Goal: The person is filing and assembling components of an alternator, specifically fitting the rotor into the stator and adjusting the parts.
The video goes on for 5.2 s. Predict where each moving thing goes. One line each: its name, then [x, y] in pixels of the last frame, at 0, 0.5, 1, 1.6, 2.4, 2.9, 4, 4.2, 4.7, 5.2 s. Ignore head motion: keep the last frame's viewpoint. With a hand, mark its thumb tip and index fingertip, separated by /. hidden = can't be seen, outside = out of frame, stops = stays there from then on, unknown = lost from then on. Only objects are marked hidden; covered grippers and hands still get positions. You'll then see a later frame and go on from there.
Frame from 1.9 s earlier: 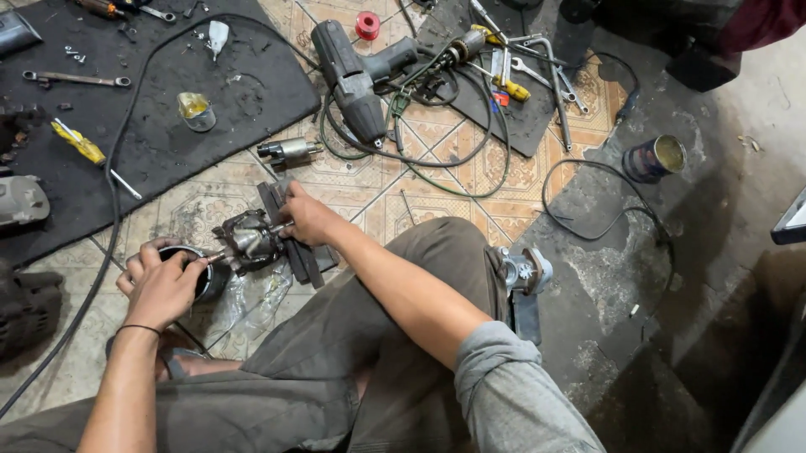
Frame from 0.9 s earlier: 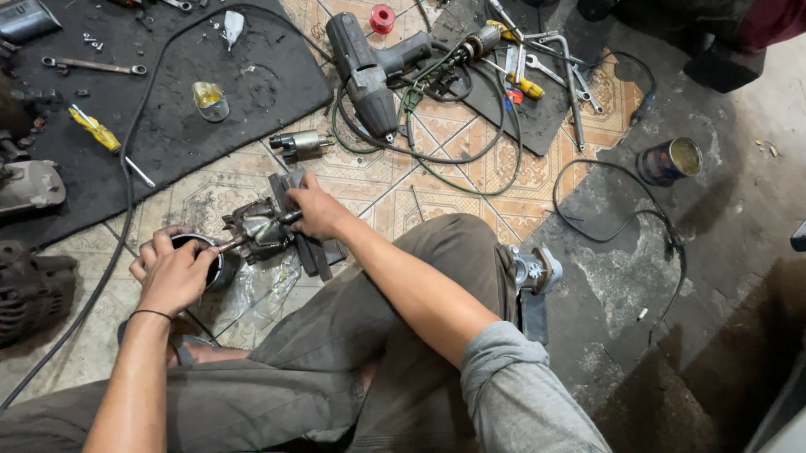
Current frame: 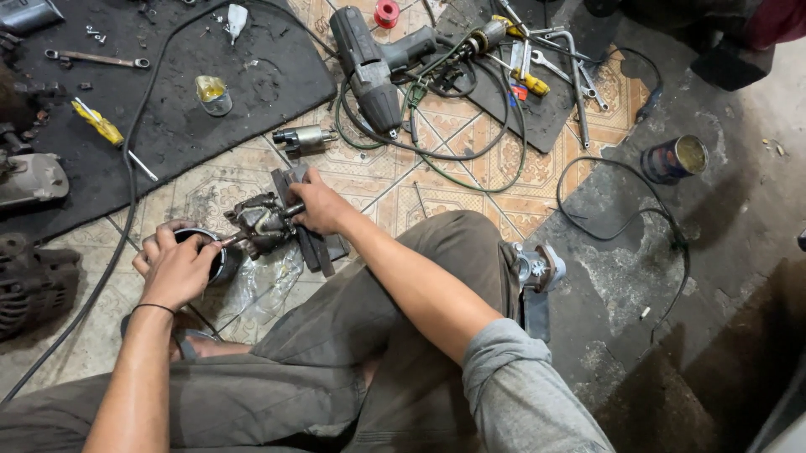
right hand: [297, 223]/[288, 204] [289, 215]/[287, 205] [291, 222]/[291, 211] [294, 224]/[290, 211] [291, 219]/[288, 206] [293, 220]/[290, 210] [293, 223]/[292, 208] [288, 214]/[292, 207] [277, 174]/[295, 184] [316, 197]/[318, 199]

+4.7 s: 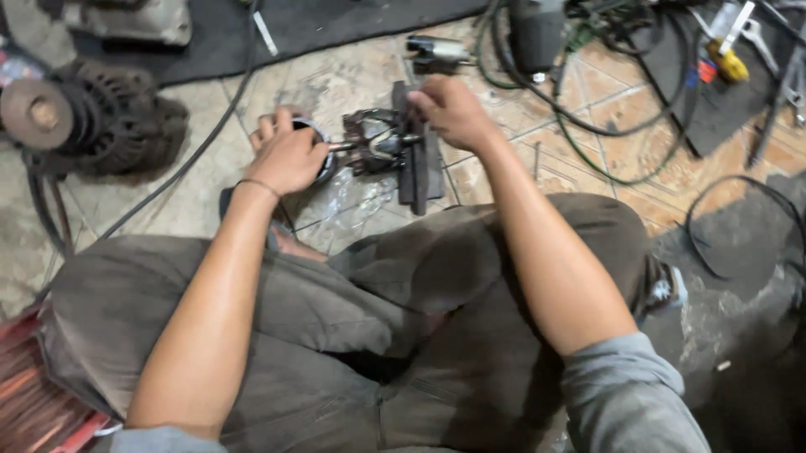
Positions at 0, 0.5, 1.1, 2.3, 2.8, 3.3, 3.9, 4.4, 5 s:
thin flat metal blade: hidden hidden hidden hidden [488, 66] [488, 66] [488, 66] [488, 66] [482, 96]
right hand: [410, 93]/[423, 110] [435, 131]/[435, 133] [499, 111]/[511, 78] [494, 100]/[518, 77] [483, 81]/[513, 75] [475, 98]/[497, 82] [499, 100]/[507, 85] [489, 122]/[491, 88] [484, 135]/[487, 115]

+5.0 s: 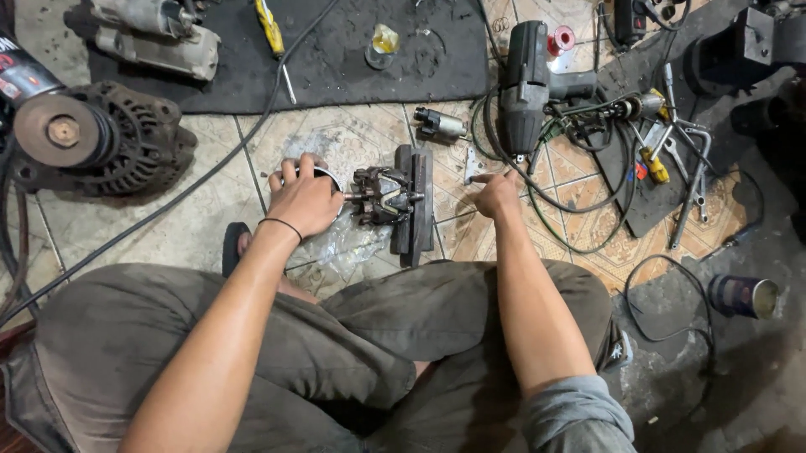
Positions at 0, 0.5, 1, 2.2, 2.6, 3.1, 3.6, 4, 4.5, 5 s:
thin flat metal blade: [472, 166] [466, 166] [467, 172] [440, 201] [440, 162] [413, 169] [427, 182] [431, 190] [432, 207] [429, 212]
right hand: [470, 199]/[473, 182] [459, 184]/[468, 181] [465, 183]/[474, 177] [447, 230]/[453, 210] [452, 175]/[451, 167] [432, 176]/[424, 174] [436, 188]/[436, 183] [442, 203]/[441, 193] [446, 209]/[445, 207] [443, 211]/[444, 214]

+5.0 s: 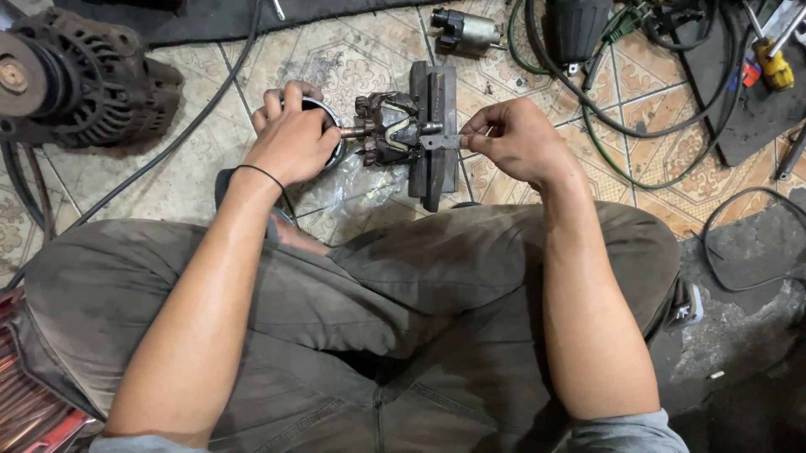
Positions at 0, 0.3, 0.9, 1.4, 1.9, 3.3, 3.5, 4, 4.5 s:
thin flat metal blade: [442, 142] [441, 142] [444, 142] [449, 141] [443, 142] [443, 144] [431, 157] stops
right hand: [461, 141]/[463, 144] [460, 140]/[465, 146] [463, 142]/[464, 142] [467, 140]/[467, 143] [461, 142]/[465, 144] [462, 145]/[464, 147] [452, 155]/[453, 159] [444, 152]/[447, 155] [450, 151]/[452, 154]

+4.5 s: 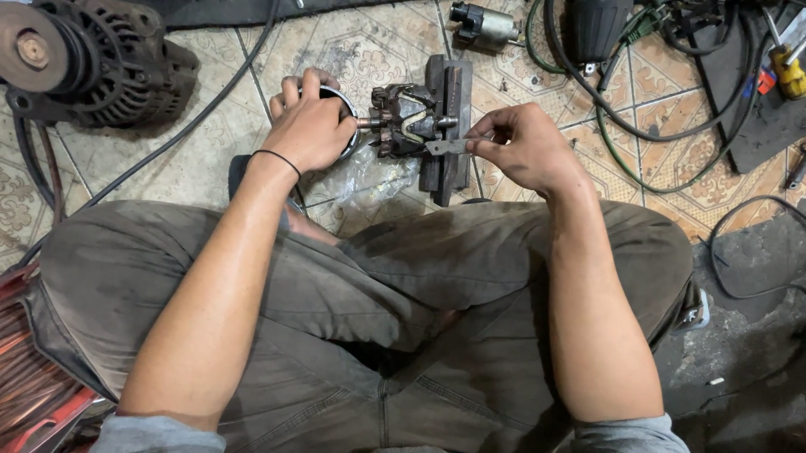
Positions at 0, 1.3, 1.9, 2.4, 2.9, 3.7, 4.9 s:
thin flat metal blade: [448, 147] [435, 147] [445, 147] [446, 146] [442, 129] hidden [492, 72]
right hand: [466, 144]/[468, 148] [452, 145]/[455, 147] [463, 145]/[466, 149] [464, 144]/[465, 149] [474, 129]/[471, 128] [533, 84]/[556, 66] [445, 134]/[446, 112]

